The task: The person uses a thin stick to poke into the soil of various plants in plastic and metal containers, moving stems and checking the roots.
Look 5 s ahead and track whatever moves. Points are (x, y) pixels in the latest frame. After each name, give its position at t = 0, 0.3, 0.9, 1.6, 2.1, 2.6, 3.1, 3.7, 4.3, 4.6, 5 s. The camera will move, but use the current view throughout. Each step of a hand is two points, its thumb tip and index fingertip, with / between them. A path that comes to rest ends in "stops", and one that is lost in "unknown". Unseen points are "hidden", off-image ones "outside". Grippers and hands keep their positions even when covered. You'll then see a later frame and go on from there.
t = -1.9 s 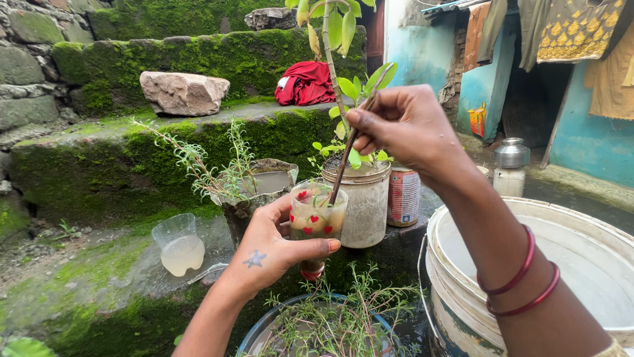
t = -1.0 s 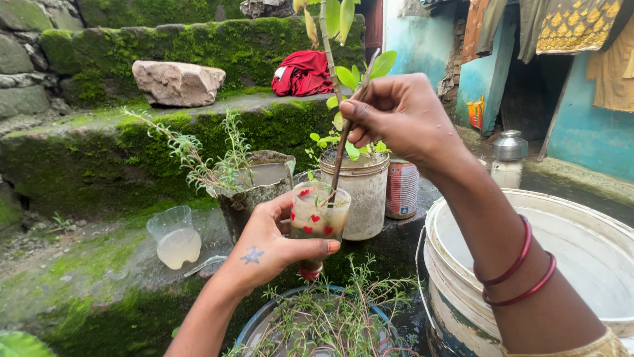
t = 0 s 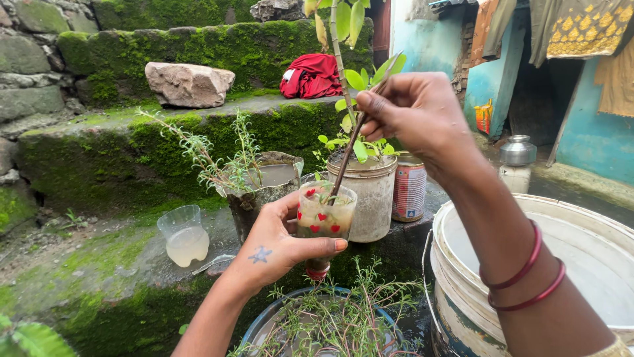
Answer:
thin brown stick: (358, 127) (354, 129) (353, 123) (353, 130) (353, 128) (353, 122) (353, 107) (347, 102) (338, 108) (343, 112) (359, 80)
bottle-top planter with red hearts: (324, 224) (325, 221) (324, 221) (323, 225) (320, 225) (318, 222) (310, 216) (308, 214) (313, 221) (312, 219) (294, 191)
left hand: (342, 247)/(338, 205) (343, 245)/(339, 201) (340, 245)/(336, 197) (338, 249)/(334, 198) (335, 247)/(331, 196) (335, 243)/(329, 200) (330, 231)/(318, 190) (329, 228)/(315, 187) (334, 237)/(319, 199) (333, 235)/(318, 191) (318, 203)/(295, 148)
right hand: (363, 97)/(364, 109) (354, 108)/(355, 118) (350, 106)/(351, 113) (349, 114)/(348, 121) (350, 114)/(349, 120) (347, 111)/(349, 117) (343, 108)/(354, 111) (336, 107)/(341, 107) (327, 118)/(330, 113) (332, 118)/(336, 113) (348, 92)/(347, 89)

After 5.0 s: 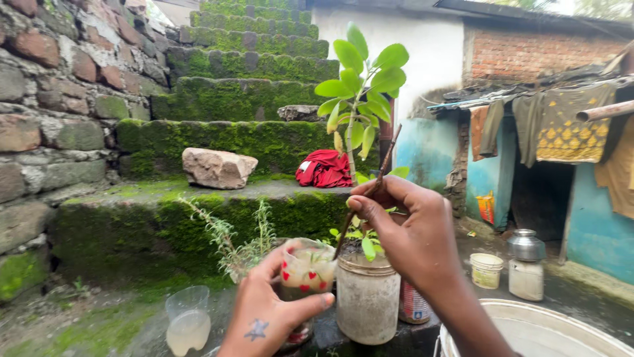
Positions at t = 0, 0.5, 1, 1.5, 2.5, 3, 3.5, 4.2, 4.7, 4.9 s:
thin brown stick: (367, 192) (367, 189) (362, 199) (353, 199) (350, 207) stops
bottle-top planter with red hearts: (304, 285) (310, 281) (312, 289) (317, 291) (314, 298) (317, 302) (318, 302) (314, 299) stops
left hand: (327, 299)/(308, 241) (333, 297)/(315, 242) (333, 304)/(315, 254) (337, 307)/(316, 255) (334, 316)/(321, 262) (338, 316)/(324, 264) (340, 315)/(326, 270) (335, 314)/(325, 275) (334, 315)/(325, 271) (331, 316)/(321, 270)
right hand: (357, 202)/(357, 198) (362, 197)/(361, 184) (352, 203)/(360, 189) (342, 207)/(353, 196) (339, 213)/(356, 208) stops

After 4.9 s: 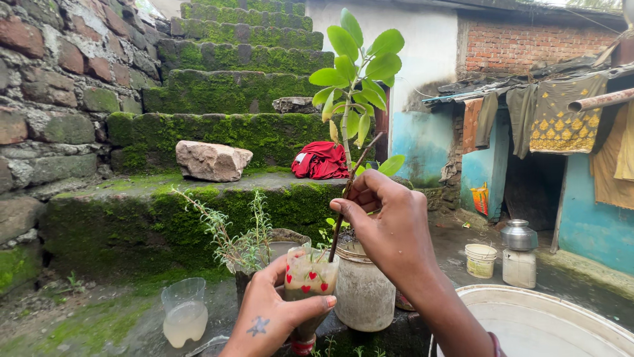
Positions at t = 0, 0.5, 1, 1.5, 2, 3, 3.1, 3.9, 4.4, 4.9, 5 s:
thin brown stick: (346, 195) (345, 192) (348, 189) (371, 170) (340, 188) (340, 196) (344, 195) (335, 190) (335, 192) (340, 199) (339, 203)
bottle-top planter with red hearts: (310, 290) (306, 291) (304, 291) (306, 284) (310, 292) (305, 293) (297, 294) (156, 248) (167, 252) (181, 273) (182, 273)
left hand: (330, 305)/(319, 259) (328, 300)/(316, 260) (327, 304)/(314, 256) (329, 305)/(308, 251) (339, 308)/(313, 252) (329, 311)/(305, 256) (324, 309)/(297, 256) (198, 250)/(152, 221) (202, 248)/(154, 233) (211, 267)/(165, 255) (211, 269)/(162, 258)
right hand: (335, 203)/(352, 199) (336, 201)/(351, 198) (340, 195)/(352, 193) (361, 174)/(370, 175) (327, 195)/(333, 194) (338, 188)/(343, 189) (349, 179)/(353, 180) (339, 181)/(341, 181) (324, 189)/(328, 188) (323, 199)/(330, 196) (323, 203)/(329, 200)

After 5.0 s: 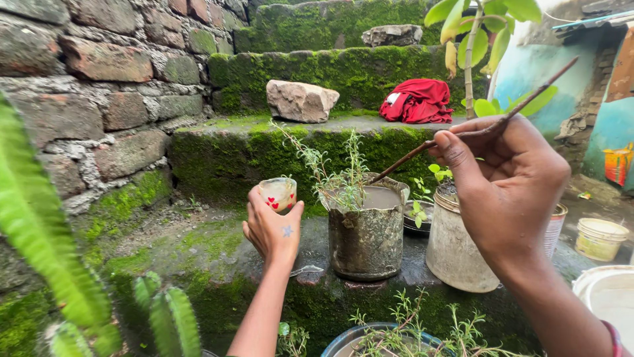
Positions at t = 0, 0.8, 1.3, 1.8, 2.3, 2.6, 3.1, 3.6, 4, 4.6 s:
thin brown stick: (471, 134) (442, 149) (400, 150) (407, 160) (408, 160) (414, 155) (414, 168) (411, 154) (404, 159) (409, 163)
left hand: (300, 203)/(258, 187) (358, 212)/(361, 191) (367, 221)/(377, 215) (368, 216)/(372, 216) (381, 207)/(383, 218) (390, 206)/(391, 210) (382, 218)/(382, 220) (375, 225)/(376, 219) (377, 223)/(379, 210) (373, 226)/(377, 209)
right hand: (448, 134)/(456, 131) (430, 151)/(435, 149) (392, 157)/(401, 153) (395, 168)/(403, 165) (396, 170)/(410, 165) (403, 165)/(413, 161) (400, 176)/(409, 171) (402, 166)/(416, 162) (390, 168)/(401, 164) (396, 177)/(407, 171)

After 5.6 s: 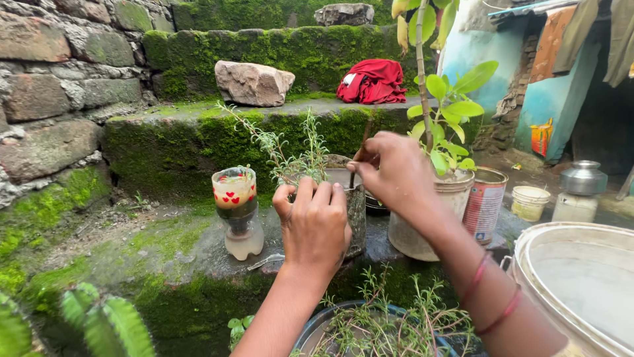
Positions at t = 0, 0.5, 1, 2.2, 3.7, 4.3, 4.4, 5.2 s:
thin brown stick: (361, 150) (377, 135) (367, 147) (364, 137) (381, 120) (369, 138) (367, 134) (359, 143)
left hand: (331, 205)/(336, 190) (333, 206)/(336, 192) (334, 200)/(336, 197) (341, 199)/(337, 197) (339, 200)/(337, 199) stops
right hand: (350, 165)/(361, 160) (367, 148)/(378, 143) (354, 167)/(361, 163) (352, 149)/(361, 144) (371, 129)/(378, 124) (356, 152)/(363, 149) (357, 150)/(365, 148) (346, 159)/(355, 157)

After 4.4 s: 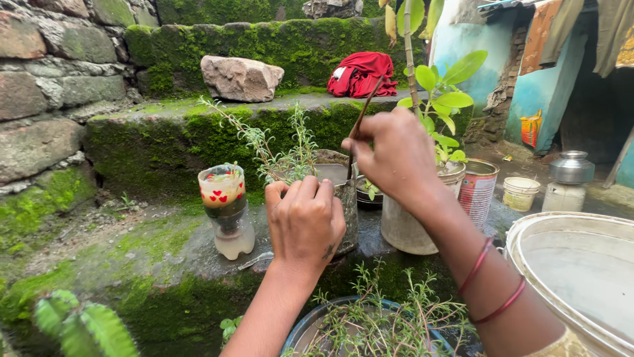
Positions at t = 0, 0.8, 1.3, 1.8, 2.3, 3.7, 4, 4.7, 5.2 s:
thin brown stick: (357, 127) (349, 136) (356, 124) (345, 131) (334, 129) (365, 121) (360, 124) (366, 138) (367, 124)
right hand: (347, 143)/(356, 141) (337, 152)/(346, 151) (346, 138)/(356, 138) (337, 141)/(347, 143) (328, 149)/(340, 151) (357, 126)/(356, 122) (351, 130)/(349, 124) (352, 144)/(351, 141) (358, 137)/(362, 137)

